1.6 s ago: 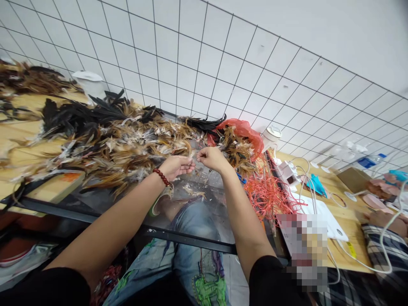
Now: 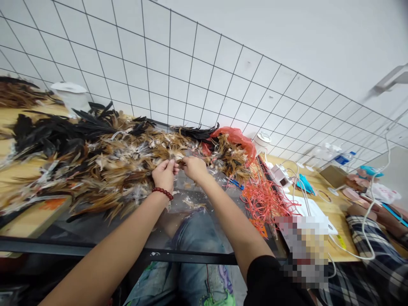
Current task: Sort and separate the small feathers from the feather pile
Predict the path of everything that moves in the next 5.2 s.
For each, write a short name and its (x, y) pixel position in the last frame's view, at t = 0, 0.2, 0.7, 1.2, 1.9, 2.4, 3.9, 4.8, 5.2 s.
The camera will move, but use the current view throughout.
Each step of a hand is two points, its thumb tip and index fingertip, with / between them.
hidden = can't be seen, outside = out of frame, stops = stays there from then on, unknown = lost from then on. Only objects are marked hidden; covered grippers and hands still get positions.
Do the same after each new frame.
small bunch of brown feathers: (175, 160) (175, 160) (179, 164) (213, 186) (224, 209) (223, 204) (204, 170) (215, 189) (207, 168)
left hand: (175, 160)/(176, 163) (172, 159)/(174, 163) (178, 162)/(180, 165) (202, 184)/(209, 184) (210, 197)/(220, 196) (207, 193)/(217, 191) (197, 176)/(201, 179) (201, 185)/(209, 184) (196, 175)/(200, 177)
right hand: (185, 167)/(182, 165) (190, 163)/(187, 162) (194, 174)/(188, 173) (205, 161)/(201, 159) (177, 172)/(175, 170) (176, 162)/(170, 162) (221, 153)/(219, 147) (191, 159)/(190, 159) (217, 153)/(218, 151)

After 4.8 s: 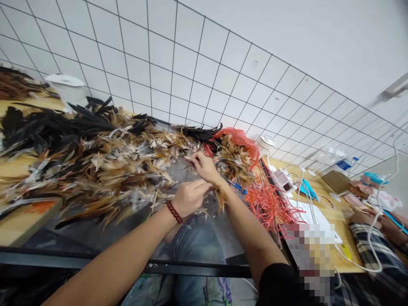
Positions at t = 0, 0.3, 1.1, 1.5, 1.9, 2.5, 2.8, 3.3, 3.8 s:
small bunch of brown feathers: (219, 195) (211, 171) (207, 171) (208, 172) (202, 171) (200, 166) stops
left hand: (204, 190)/(212, 189) (198, 179)/(203, 181) (211, 187)/(207, 191) (212, 188)/(211, 189) (206, 182)/(202, 185) (201, 173)/(196, 173) (206, 175)/(207, 176) (202, 173)/(201, 173) (204, 171)/(202, 177)
right hand: (194, 161)/(192, 161) (221, 155)/(222, 153) (209, 182)/(206, 186) (207, 177)/(204, 179) (212, 176)/(206, 169) (207, 175)/(203, 178) (202, 178)/(202, 188) (198, 179)/(198, 190) (212, 171)/(208, 173)

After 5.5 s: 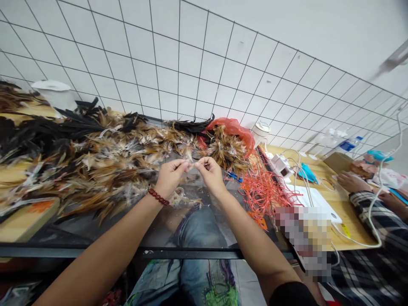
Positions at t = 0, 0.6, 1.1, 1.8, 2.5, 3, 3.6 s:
small bunch of brown feathers: (190, 158) (169, 151) (172, 153) (171, 157) (169, 159) (178, 163) (187, 171)
left hand: (189, 163)/(189, 170) (171, 154)/(173, 156) (173, 155)/(177, 157) (175, 155)/(176, 160) (173, 155)/(174, 159) (179, 160)/(180, 168) (193, 167)/(192, 171)
right hand: (196, 164)/(196, 165) (192, 162)/(192, 161) (195, 160)/(191, 162) (191, 154)/(190, 153) (222, 141)/(220, 141) (181, 158)/(181, 157) (189, 163)/(187, 165)

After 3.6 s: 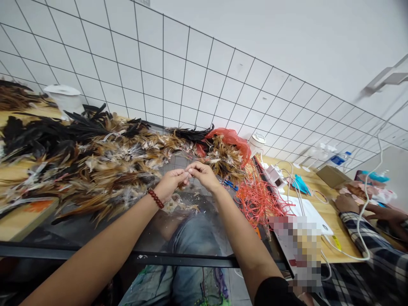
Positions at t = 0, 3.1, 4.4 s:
small bunch of brown feathers: (186, 177) (173, 173) (180, 176)
left hand: (192, 174)/(191, 178) (172, 163)/(173, 164) (182, 165)/(181, 169)
right hand: (188, 170)/(186, 171) (217, 159)/(210, 168) (186, 161)/(188, 163)

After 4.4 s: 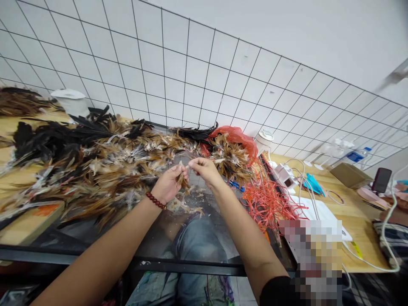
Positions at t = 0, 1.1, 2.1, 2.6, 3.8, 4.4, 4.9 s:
small bunch of brown feathers: (182, 178) (184, 180) (171, 171) (183, 172) (184, 177) (168, 167) (169, 166)
left hand: (185, 166)/(184, 171) (190, 171)/(189, 175) (174, 158)/(175, 162) (185, 164)/(185, 167) (190, 169)/(189, 175) (169, 154)/(171, 158) (174, 157)/(176, 160)
right hand: (188, 162)/(191, 164) (190, 166)/(187, 163) (188, 187)/(192, 186) (187, 168)/(189, 169) (189, 164)/(189, 166) (187, 185)/(184, 185) (188, 178)/(184, 180)

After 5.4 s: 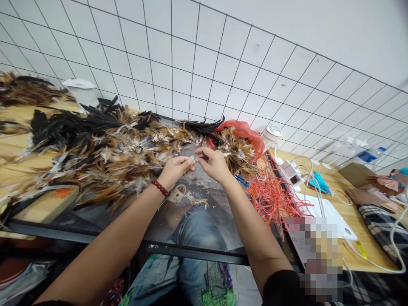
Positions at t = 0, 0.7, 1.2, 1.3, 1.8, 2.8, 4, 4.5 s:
small bunch of brown feathers: (191, 165) (191, 167) (194, 173) (194, 172) (186, 167) (180, 157) (190, 161) (191, 166)
left hand: (198, 161)/(196, 165) (197, 162)/(195, 167) (200, 166)/(199, 170) (200, 163)/(201, 166) (192, 157)/(191, 161) (182, 151)/(185, 157) (192, 159)/(192, 167) (194, 160)/(190, 169)
right hand: (198, 160)/(192, 154) (197, 158)/(195, 160) (196, 160)/(197, 163) (197, 157)/(199, 161) (203, 158)/(205, 163) (197, 172)/(197, 173) (193, 161)/(194, 161) (194, 161)/(196, 161)

